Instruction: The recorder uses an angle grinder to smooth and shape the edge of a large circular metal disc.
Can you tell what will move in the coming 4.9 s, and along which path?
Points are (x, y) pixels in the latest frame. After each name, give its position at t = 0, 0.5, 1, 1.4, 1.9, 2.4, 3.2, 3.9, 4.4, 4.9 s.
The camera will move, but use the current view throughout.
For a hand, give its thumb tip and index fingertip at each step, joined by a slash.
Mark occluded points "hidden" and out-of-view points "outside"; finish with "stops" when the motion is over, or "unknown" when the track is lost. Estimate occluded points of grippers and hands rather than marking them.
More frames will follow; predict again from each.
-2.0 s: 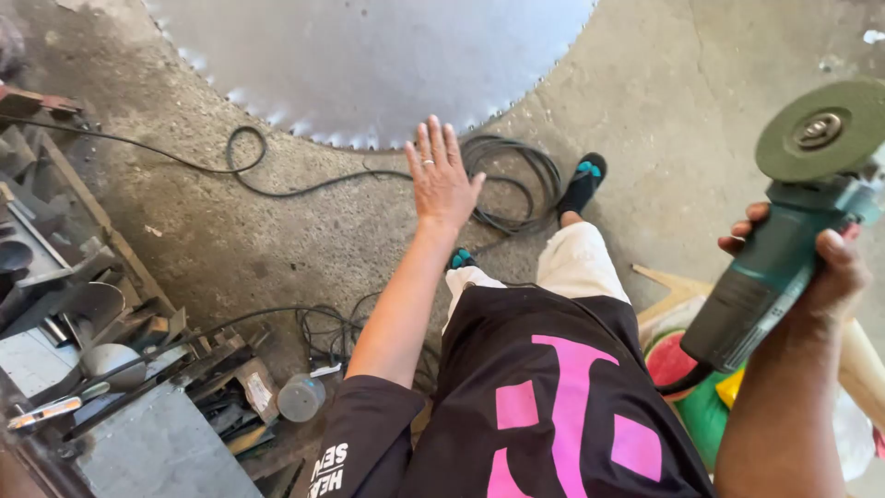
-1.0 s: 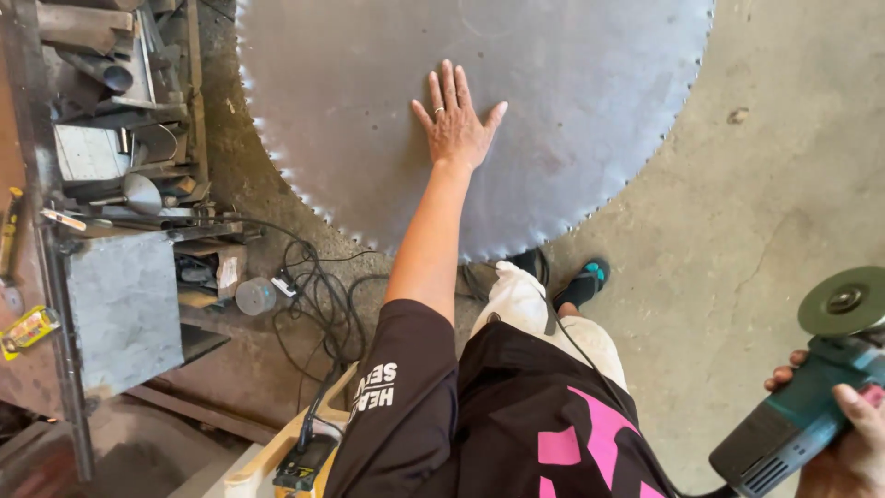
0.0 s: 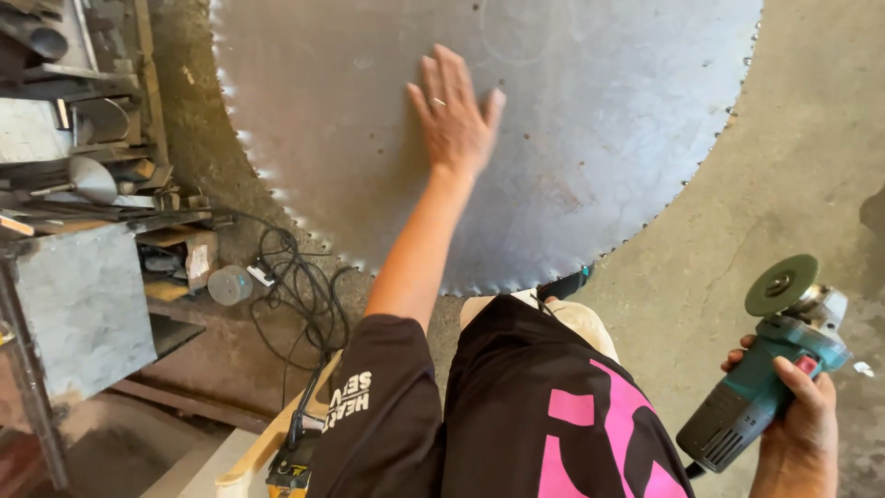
teal angle grinder: (765, 371) (783, 386) (751, 327) (720, 300) (732, 236) (769, 181) (795, 129) (809, 131) (823, 57) (826, 51)
left hand: (497, 93)/(453, 54) (388, 148)/(337, 134) (641, 283)/(644, 239) (645, 287)/(637, 267) (724, 215)/(704, 240) (758, 157)/(737, 193) (779, 106)/(762, 147) (795, 111)/(766, 152) (806, 32)/(791, 82) (811, 27)/(795, 84)
right hand: (780, 362)/(771, 338) (795, 382)/(786, 354) (718, 319)/(794, 318) (687, 277)/(764, 283) (697, 228)/(767, 223) (730, 177)/(802, 167) (751, 130)/(827, 115) (767, 135)/(843, 114) (774, 68)/(857, 39) (782, 64)/(863, 38)

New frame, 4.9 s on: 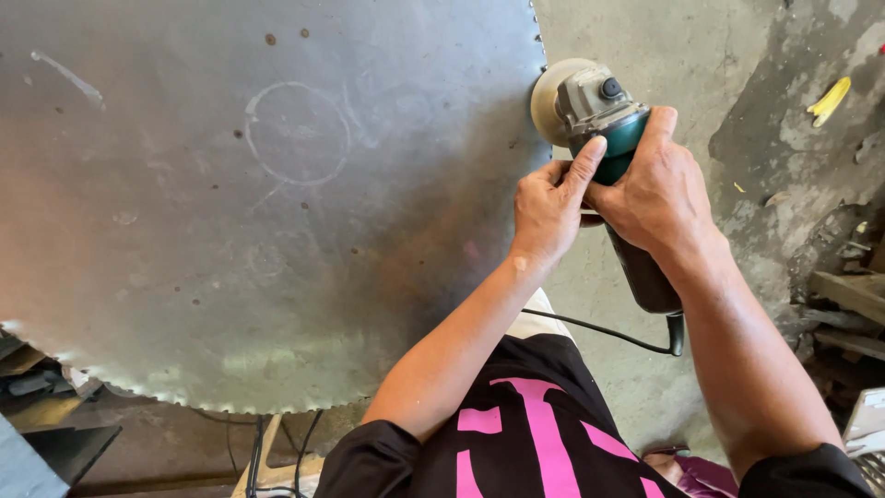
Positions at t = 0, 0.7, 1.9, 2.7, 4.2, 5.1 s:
teal angle grinder: (618, 155) (615, 44) outside (656, 71) outside outside
left hand: (596, 147)/(600, 180) (585, 40)/(597, 83) outside (625, 68)/(645, 99) outside outside
right hand: (584, 167)/(649, 136) (571, 62)/(648, 12) outside (621, 98)/(666, 23) outside outside

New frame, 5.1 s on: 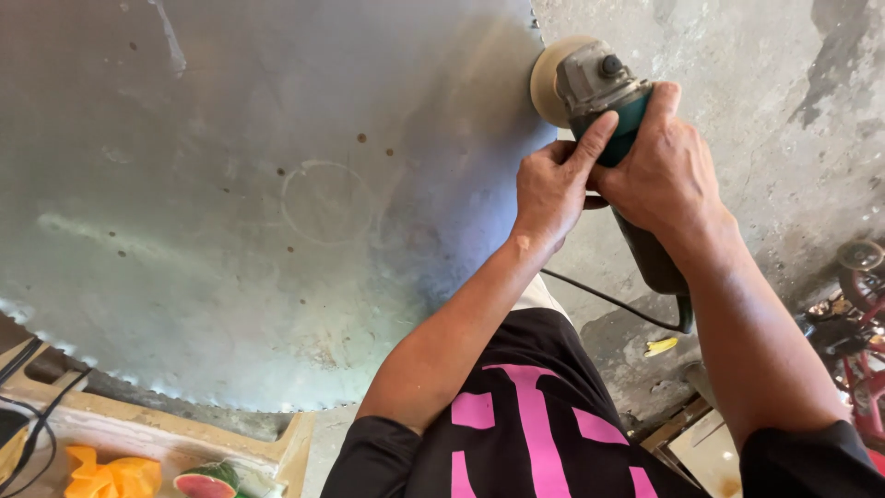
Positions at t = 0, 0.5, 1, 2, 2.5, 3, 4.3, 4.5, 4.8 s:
teal angle grinder: (622, 136) (603, 31) (630, 81) outside outside outside outside outside outside
left hand: (605, 122)/(607, 162) (582, 4)/(590, 71) (299, 174)/(225, 176) (297, 215)/(197, 239) (299, 216)/(197, 242) stops
right hand: (589, 153)/(651, 108) (571, 68)/outside (577, 115)/(665, 34) outside outside (561, 10)/outside outside outside outside

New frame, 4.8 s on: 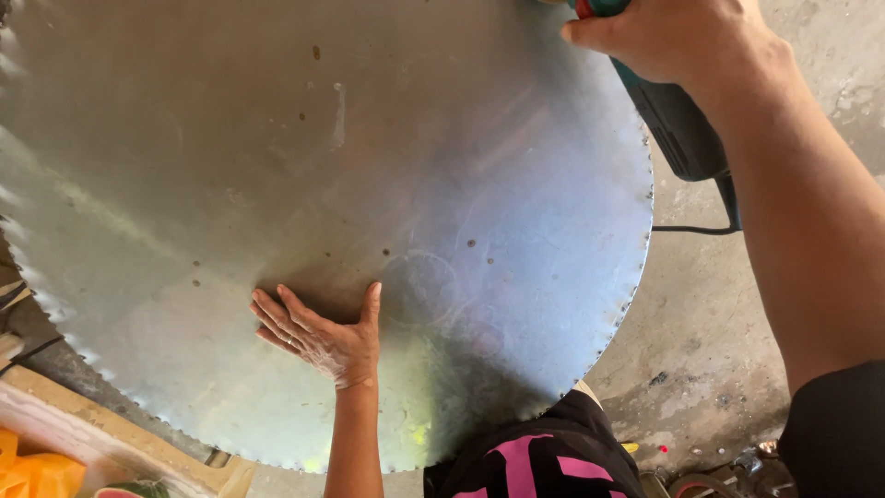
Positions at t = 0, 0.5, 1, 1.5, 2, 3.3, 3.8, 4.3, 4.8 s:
teal angle grinder: (639, 28) (740, 258) outside outside outside outside outside outside outside
left hand: (376, 286)/(276, 288) (361, 276)/(268, 275) (391, 288)/(329, 259) (426, 441)/(405, 408) (450, 493)/(438, 463) outside outside outside outside
right hand: (571, 39)/outside (698, 265)/(780, 227) outside outside outside outside outside outside outside

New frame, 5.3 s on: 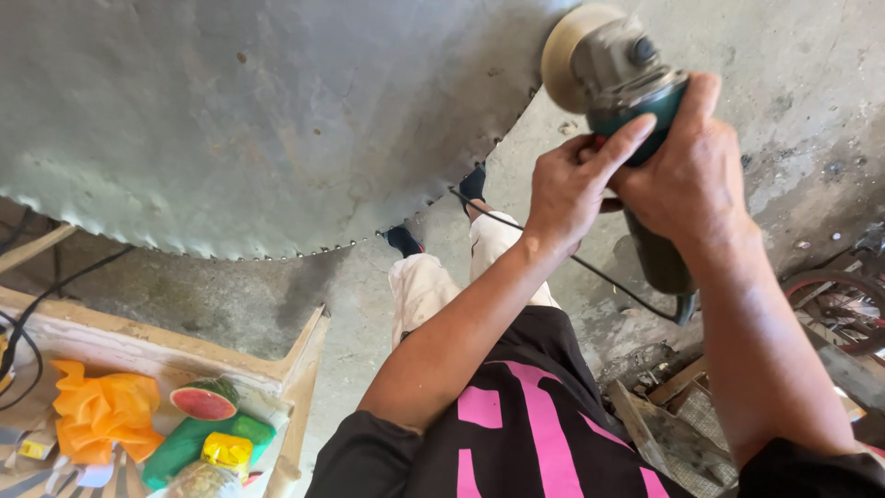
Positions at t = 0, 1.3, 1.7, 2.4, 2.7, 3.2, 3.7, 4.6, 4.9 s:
teal angle grinder: (643, 127) (583, 200) (583, 197) (530, 249) (479, 292) (481, 287) (431, 314) (449, 306) (435, 309)
left hand: (635, 129)/(628, 150) (572, 206)/(575, 219) (573, 204)/(577, 219) (516, 263)/(527, 270) (468, 305)/(474, 314) (467, 299)/(475, 306) (424, 326)/(430, 334) (431, 317)/(453, 315) (416, 321)/(450, 313)
right hand: (604, 144)/(679, 101) (550, 211)/(612, 167) (554, 211)/(616, 165) (506, 262)/(557, 219) (452, 313)/(498, 262) (461, 303)/(504, 255) (411, 329)/(444, 282) (425, 322)/(466, 278) (418, 319)/(451, 278)

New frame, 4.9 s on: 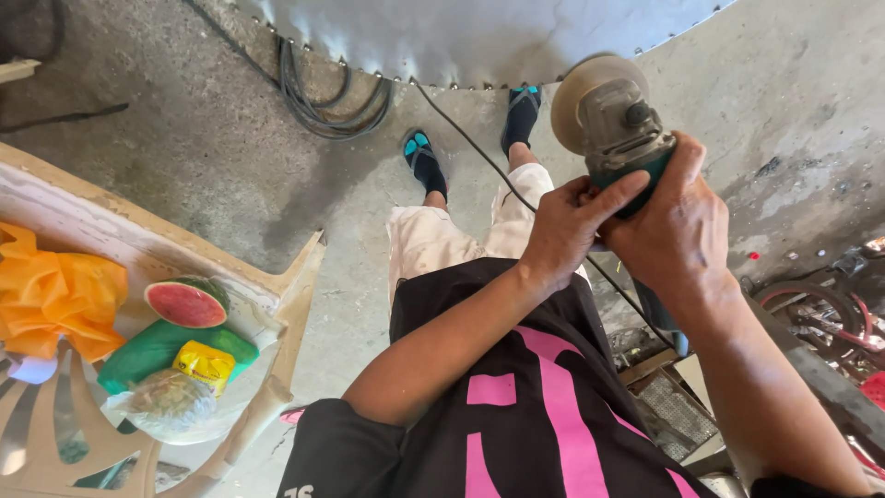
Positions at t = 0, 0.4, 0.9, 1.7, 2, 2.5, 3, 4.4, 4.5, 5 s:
teal angle grinder: (633, 180) (552, 186) (558, 188) (551, 185) (554, 187) (548, 188) (560, 190) (511, 184) (492, 182) (416, 166)
left hand: (629, 182)/(631, 194) (542, 192)/(557, 192) (552, 198)/(563, 207) (545, 195)/(556, 207) (549, 197)/(555, 214) (543, 197)/(549, 212) (552, 197)/(557, 216) (505, 193)/(518, 201) (485, 190)/(500, 197) (404, 175)/(431, 178)
right hand: (594, 195)/(676, 139) (527, 212)/(590, 140) (529, 214)/(594, 152) (520, 209)/(588, 147) (516, 212)/(591, 151) (515, 210)/(585, 146) (519, 213)/(593, 151) (483, 207)/(543, 143) (465, 211)/(521, 139) (404, 203)/(438, 126)

